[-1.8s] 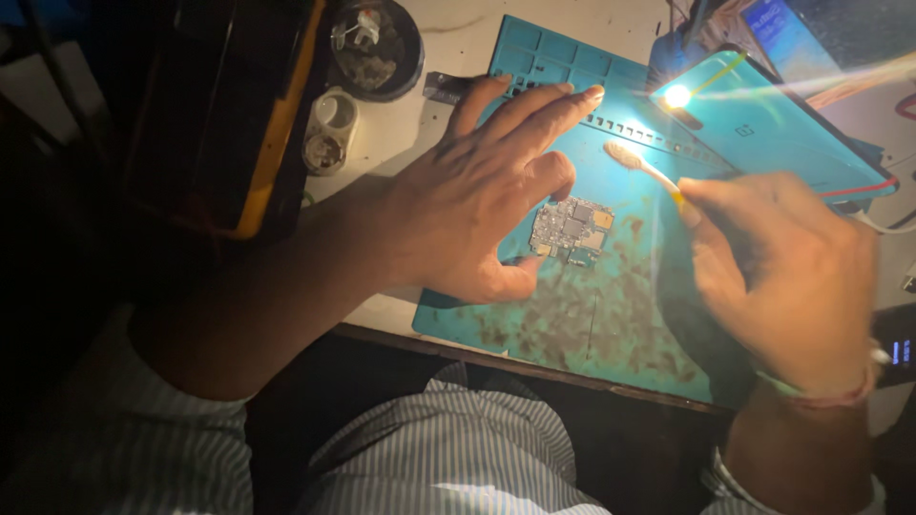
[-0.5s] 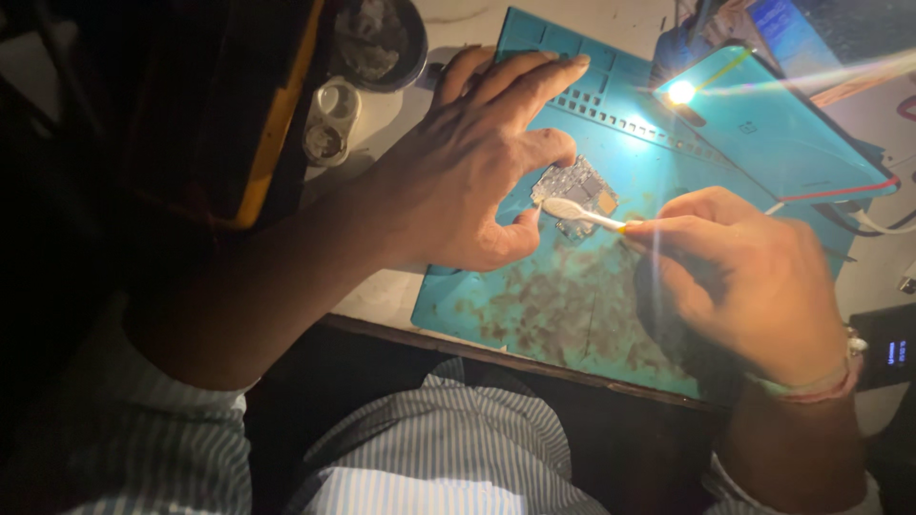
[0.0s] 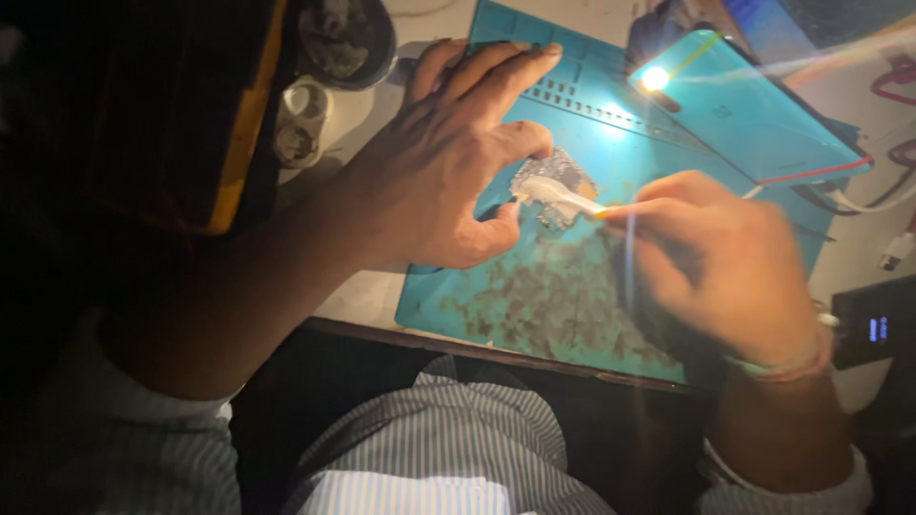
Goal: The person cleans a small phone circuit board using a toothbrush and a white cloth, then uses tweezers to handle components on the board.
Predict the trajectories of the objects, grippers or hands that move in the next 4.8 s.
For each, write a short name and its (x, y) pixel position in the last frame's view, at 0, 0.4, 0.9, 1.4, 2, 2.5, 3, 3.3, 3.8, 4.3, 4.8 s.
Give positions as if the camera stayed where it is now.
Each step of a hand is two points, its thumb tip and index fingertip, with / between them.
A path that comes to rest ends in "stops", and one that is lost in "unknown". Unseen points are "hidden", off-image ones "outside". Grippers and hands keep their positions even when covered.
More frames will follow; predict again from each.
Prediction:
small phone circuit board: (555, 189) (558, 188) (551, 188) (549, 199) (544, 203) (538, 215) stops
white and yellow toothbrush: (608, 215) (656, 184) (663, 181) (618, 213) (591, 232) (632, 215) (580, 218) (624, 234) (620, 228) (626, 224) (626, 205)
left hand: (508, 214)/(532, 154) (514, 213)/(531, 158) (547, 236)/(523, 134) (511, 246)/(537, 158) (532, 250)/(534, 161) (514, 263)/(540, 174) (512, 260)/(533, 176) (521, 262)/(529, 179) (514, 261)/(527, 168) (518, 263)/(527, 175) (517, 262)/(522, 167)
right hand: (641, 236)/(624, 213) (660, 209)/(660, 184) (672, 189)/(678, 167) (649, 229)/(642, 206) (621, 250)/(606, 227) (645, 235)/(627, 209) (617, 239)/(601, 216) (655, 250)/(642, 227) (646, 249)/(633, 229) (650, 246)/(639, 231) (636, 221)/(629, 206)

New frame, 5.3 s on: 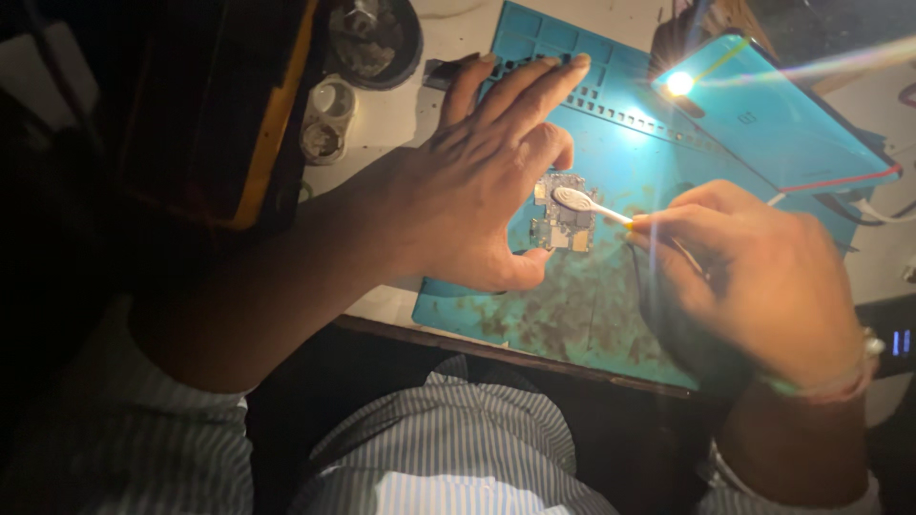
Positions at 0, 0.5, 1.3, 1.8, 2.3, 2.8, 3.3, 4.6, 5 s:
white and yellow toothbrush: (635, 226) (607, 221) (599, 212) (659, 229) (623, 243) (630, 258) (635, 263) (655, 258) (673, 226)
left hand: (537, 263)/(544, 157) (538, 259)/(544, 157) (536, 259)/(545, 159) (533, 258)/(545, 172) (529, 261)/(552, 177) (515, 260)/(552, 177) (519, 264)/(557, 174) (518, 261)/(552, 180) (525, 269)/(572, 176)
right hand: (647, 244)/(634, 223) (628, 256)/(610, 229) (632, 242)/(600, 218) (676, 241)/(666, 223) (655, 260)/(641, 239) (663, 273)/(646, 251) (670, 278)/(650, 259) (673, 265)/(663, 252) (681, 251)/(674, 235)

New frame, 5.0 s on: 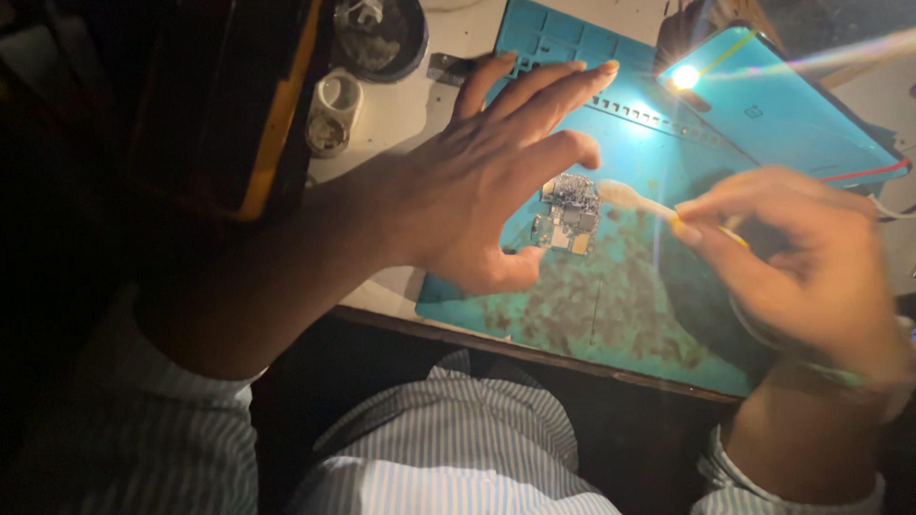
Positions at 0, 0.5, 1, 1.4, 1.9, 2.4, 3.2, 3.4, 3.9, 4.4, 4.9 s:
white and yellow toothbrush: (678, 219) (638, 228) (687, 199) (651, 218) (647, 239) (643, 242) (657, 233) (659, 229) (662, 231) (663, 224) (668, 223)
left hand: (529, 261)/(577, 168) (577, 232)/(594, 184) (555, 280)/(576, 159) (547, 261)/(586, 186) stops
right hand: (686, 244)/(679, 228) (640, 243)/(628, 209) (678, 206)/(670, 175) (639, 237)/(619, 201) (620, 251)/(595, 218) (594, 239)/(573, 215) (608, 249)/(583, 208) (605, 240)/(587, 207) (612, 242)/(595, 206) (614, 239)/(601, 201) (622, 239)/(605, 204)

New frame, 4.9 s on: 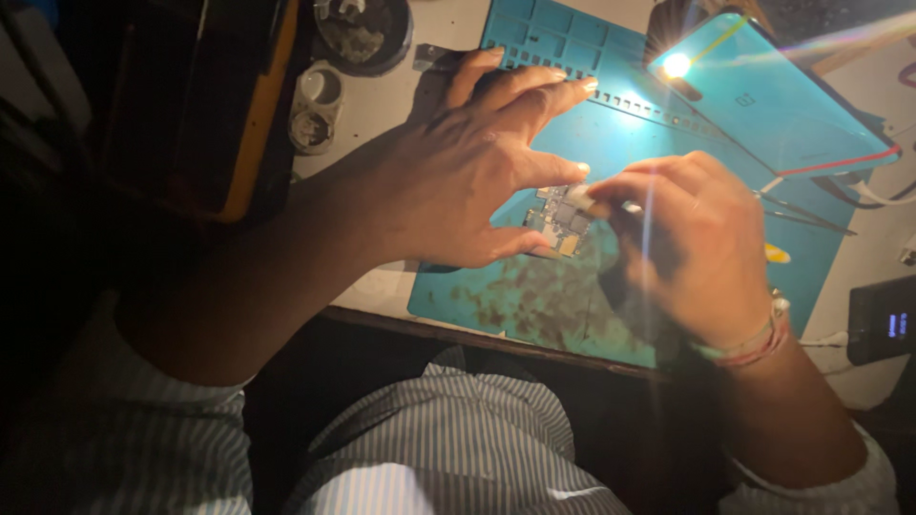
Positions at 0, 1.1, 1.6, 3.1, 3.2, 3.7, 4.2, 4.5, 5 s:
small phone circuit board: (560, 219) (553, 218) (562, 219) (549, 228) stops
white and yellow toothbrush: (657, 219) (651, 224) (673, 208) (651, 227) (656, 228) (636, 230) (638, 244) (629, 238) (646, 240)
left hand: (544, 257)/(573, 183) (537, 261)/(567, 184) (539, 258)/(546, 188) (541, 285)/(545, 192) (533, 266)/(543, 196) (506, 254)/(528, 191) (509, 256)/(526, 195) (505, 259)/(524, 200) (510, 257)/(532, 192)
right hand: (612, 235)/(594, 201) (597, 228)/(598, 211) (620, 195)/(627, 183) (612, 234)/(603, 207) (615, 234)/(601, 204) (603, 241)/(582, 213) (609, 241)/(589, 217) (601, 239)/(584, 218) (610, 232)/(589, 211)

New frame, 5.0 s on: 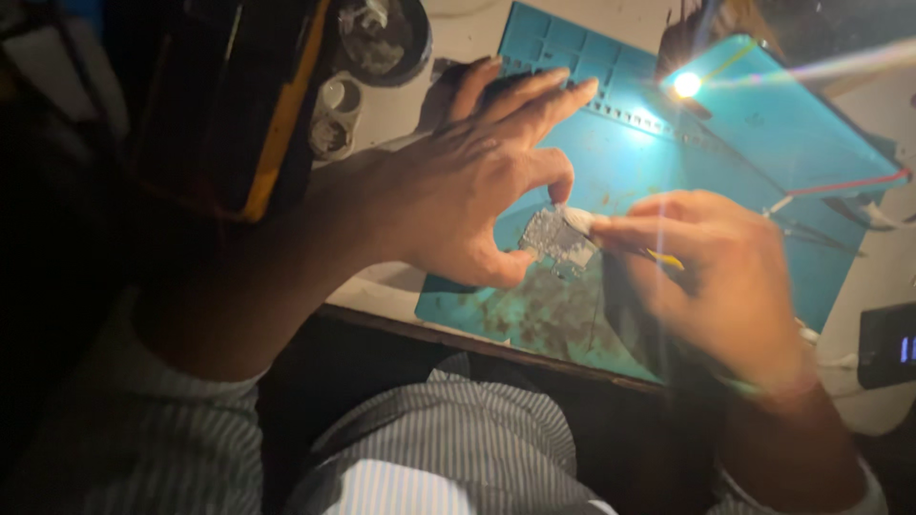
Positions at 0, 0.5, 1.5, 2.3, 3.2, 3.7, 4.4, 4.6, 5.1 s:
white and yellow toothbrush: (651, 253) (653, 254) (666, 255) (661, 251) (623, 264) (620, 269) (627, 276) (612, 270) (611, 269)
right hand: (616, 245)/(596, 223) (619, 249)/(593, 224) (641, 256)/(612, 231) (647, 275)/(602, 243) (611, 291)/(573, 259) (598, 288)/(567, 254) (599, 278)/(576, 253) (592, 291)/(562, 259) (589, 284)/(562, 255)

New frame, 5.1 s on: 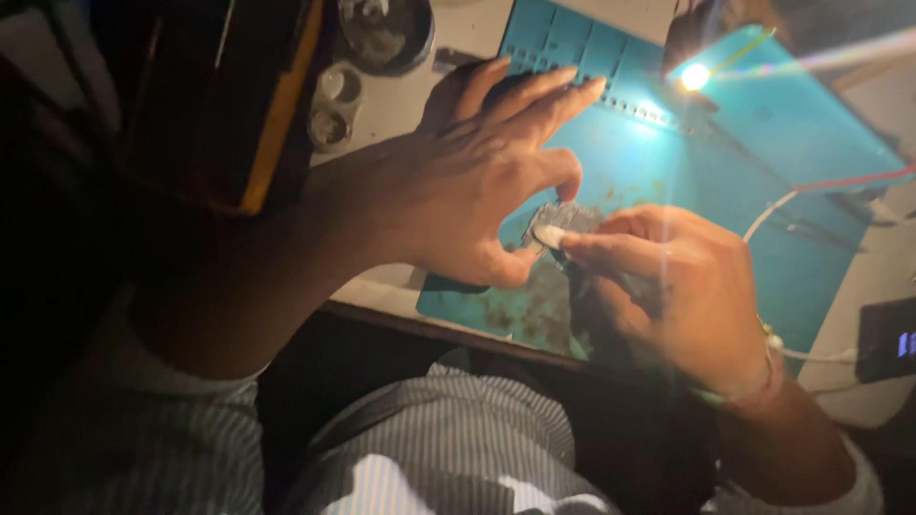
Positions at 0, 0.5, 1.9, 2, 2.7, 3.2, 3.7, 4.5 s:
white and yellow toothbrush: (623, 263) (635, 280) (691, 231) (696, 230) (686, 217) stops
metal tweezers: (809, 229) (809, 229) hidden hidden (825, 230) (826, 255) (709, 231) (619, 247)
right hand: (598, 278)/(571, 248) (612, 289)/(574, 249) (664, 215)/(678, 184) (663, 212)/(677, 180) (802, 253)/(823, 245) (805, 270)/(822, 261) (670, 257)/(687, 215) (607, 268)/(597, 240)

